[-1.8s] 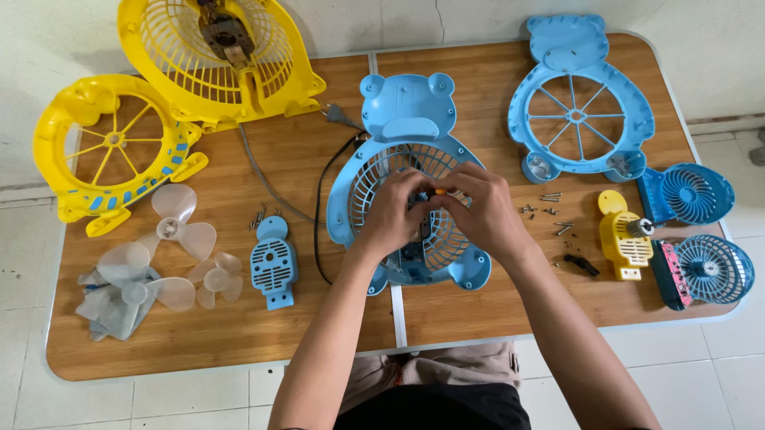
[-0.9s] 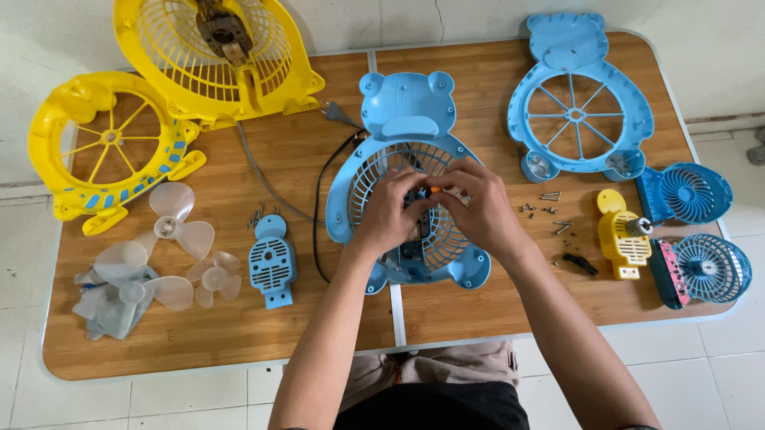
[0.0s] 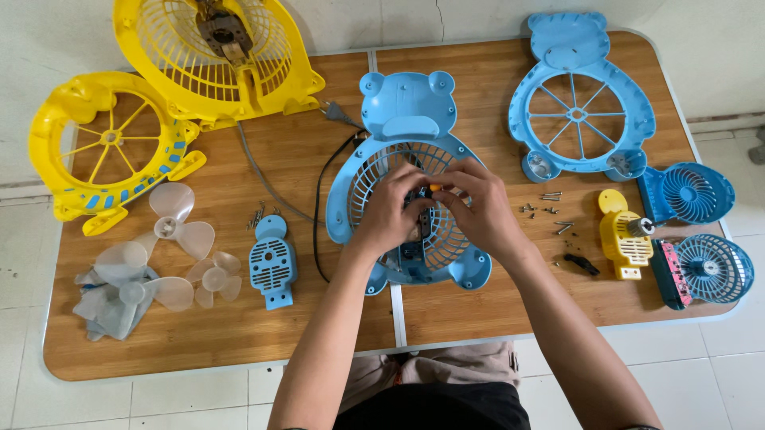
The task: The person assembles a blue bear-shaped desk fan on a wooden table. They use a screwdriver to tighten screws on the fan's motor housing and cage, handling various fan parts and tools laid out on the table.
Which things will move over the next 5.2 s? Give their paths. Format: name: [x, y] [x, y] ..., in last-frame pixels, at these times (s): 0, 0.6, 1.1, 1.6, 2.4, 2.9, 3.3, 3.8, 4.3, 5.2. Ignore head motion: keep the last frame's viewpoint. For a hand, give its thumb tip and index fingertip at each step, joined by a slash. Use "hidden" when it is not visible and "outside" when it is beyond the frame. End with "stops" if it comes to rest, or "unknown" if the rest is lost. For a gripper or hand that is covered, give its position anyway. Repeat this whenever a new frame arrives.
black screwdriver with orange cap: [432, 192] [431, 192] [430, 191] [426, 192] [430, 192] [432, 192] [436, 191] [405, 175] [397, 215] [407, 215]
left hand: [432, 200]/[433, 184] [445, 202]/[425, 182] [435, 194]/[425, 182] [431, 201]/[431, 185] [432, 200]/[431, 182] [443, 202]/[427, 183] [435, 199]/[443, 179] [421, 184]/[411, 171] [383, 209]/[388, 218] [388, 220]/[380, 228]
right hand: [437, 196]/[429, 178] [433, 194]/[434, 180] [427, 193]/[436, 182] [430, 195]/[430, 182] [425, 193]/[440, 184] [432, 195]/[427, 176] [428, 191]/[446, 184] [421, 187]/[428, 174] [422, 219]/[417, 213] [421, 221]/[420, 216]

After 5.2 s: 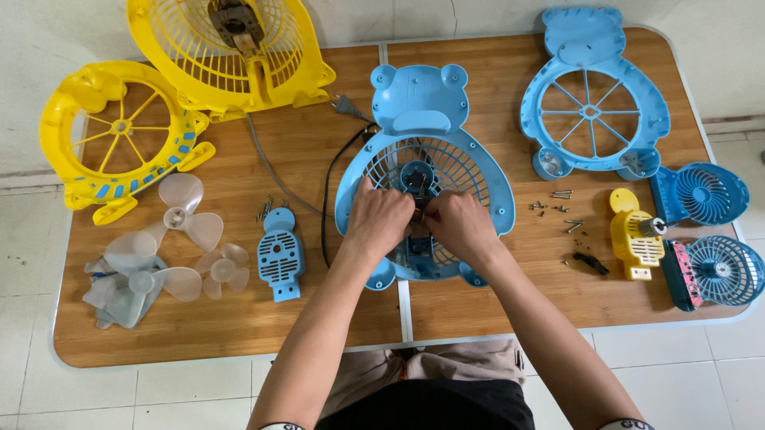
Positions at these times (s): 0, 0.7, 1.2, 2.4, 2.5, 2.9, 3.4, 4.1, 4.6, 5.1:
black screwdriver with orange cap: [415, 211] [382, 174] [372, 172] [403, 170] [405, 171] [409, 180] [409, 180] [413, 178] [407, 177] [409, 183]
left hand: [396, 216]/[388, 225] [397, 178]/[402, 174] [393, 173]/[397, 171] [411, 176]/[404, 152] [414, 178]/[406, 152] [418, 183]/[412, 162] [411, 182]/[420, 152] [419, 183]/[421, 151] [412, 182]/[412, 155] [409, 186]/[417, 162]
right hand: [429, 218]/[428, 213] [417, 197]/[418, 187] [408, 204]/[408, 195] [410, 207]/[412, 200] [410, 205]/[413, 198] [409, 205]/[413, 199] [409, 205]/[411, 199] [410, 203]/[413, 198] [407, 203]/[413, 199] [409, 200]/[406, 186]

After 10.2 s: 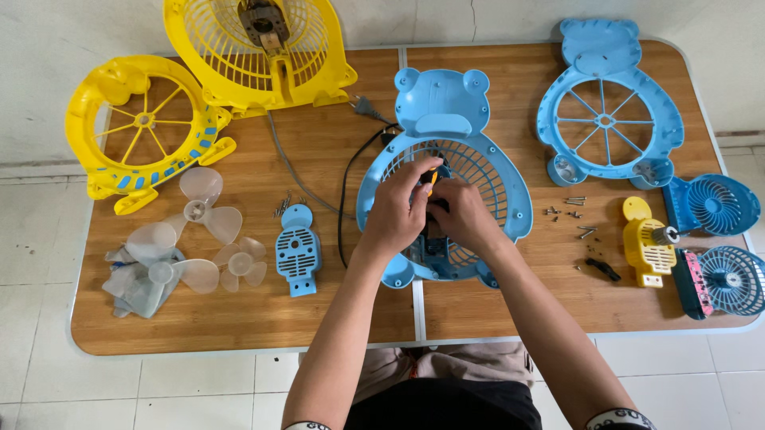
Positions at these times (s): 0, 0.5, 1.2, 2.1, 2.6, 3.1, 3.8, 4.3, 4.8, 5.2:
left hand: [429, 182]/[438, 158] [427, 189]/[437, 166] [444, 194]/[438, 170] [425, 181]/[434, 166] [437, 185]/[440, 167] [449, 192]/[441, 169] [449, 195]/[441, 171] [431, 185]/[437, 168] [426, 182]/[437, 167] [442, 189]/[435, 171]
right hand: [428, 205]/[428, 198] [429, 205]/[428, 192] [427, 199]/[427, 182] [429, 198]/[425, 187] [429, 197]/[424, 187] [428, 196]/[431, 185] [428, 197]/[432, 184] [431, 199]/[425, 187] [429, 197]/[421, 185] [428, 197]/[430, 184]

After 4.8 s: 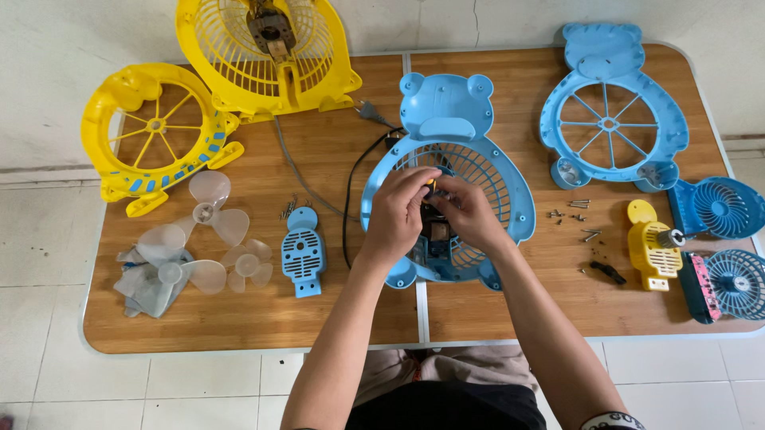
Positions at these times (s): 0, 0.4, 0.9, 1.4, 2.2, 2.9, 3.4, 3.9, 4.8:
left hand: [428, 184]/[438, 170] [443, 192]/[436, 174] [443, 197]/[443, 178] [437, 193]/[443, 173] [429, 188]/[438, 172] [436, 191]/[439, 176] [447, 198]/[433, 184] [437, 194]/[438, 178] [442, 190]/[446, 174]

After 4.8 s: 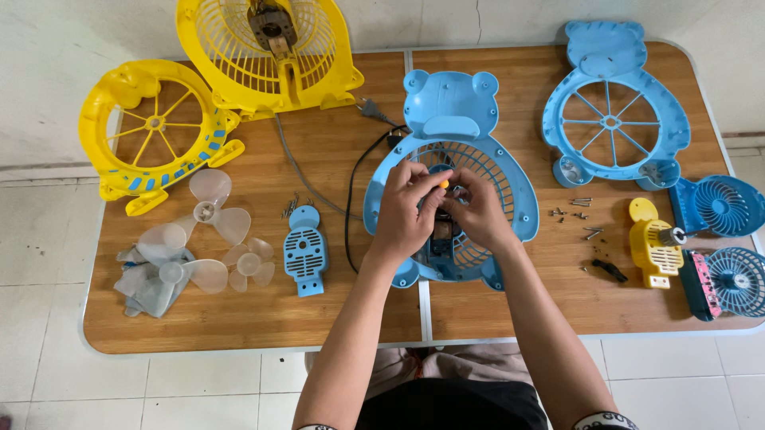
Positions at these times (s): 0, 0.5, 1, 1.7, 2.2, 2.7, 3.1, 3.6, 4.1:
left hand: [448, 189]/[452, 173] [446, 190]/[441, 170] [451, 194]/[445, 177] [451, 198]/[446, 181] [444, 193]/[446, 182] [451, 199]/[443, 185] [446, 196]/[440, 185] [439, 186]/[443, 179] [444, 192]/[441, 174]
right hand: [438, 199]/[440, 186] [437, 200]/[430, 180] [435, 200]/[439, 184] [438, 204]/[435, 193] [436, 203]/[428, 188] [432, 207]/[431, 194] [433, 201]/[439, 189] [433, 199]/[425, 181] [435, 199]/[429, 181]

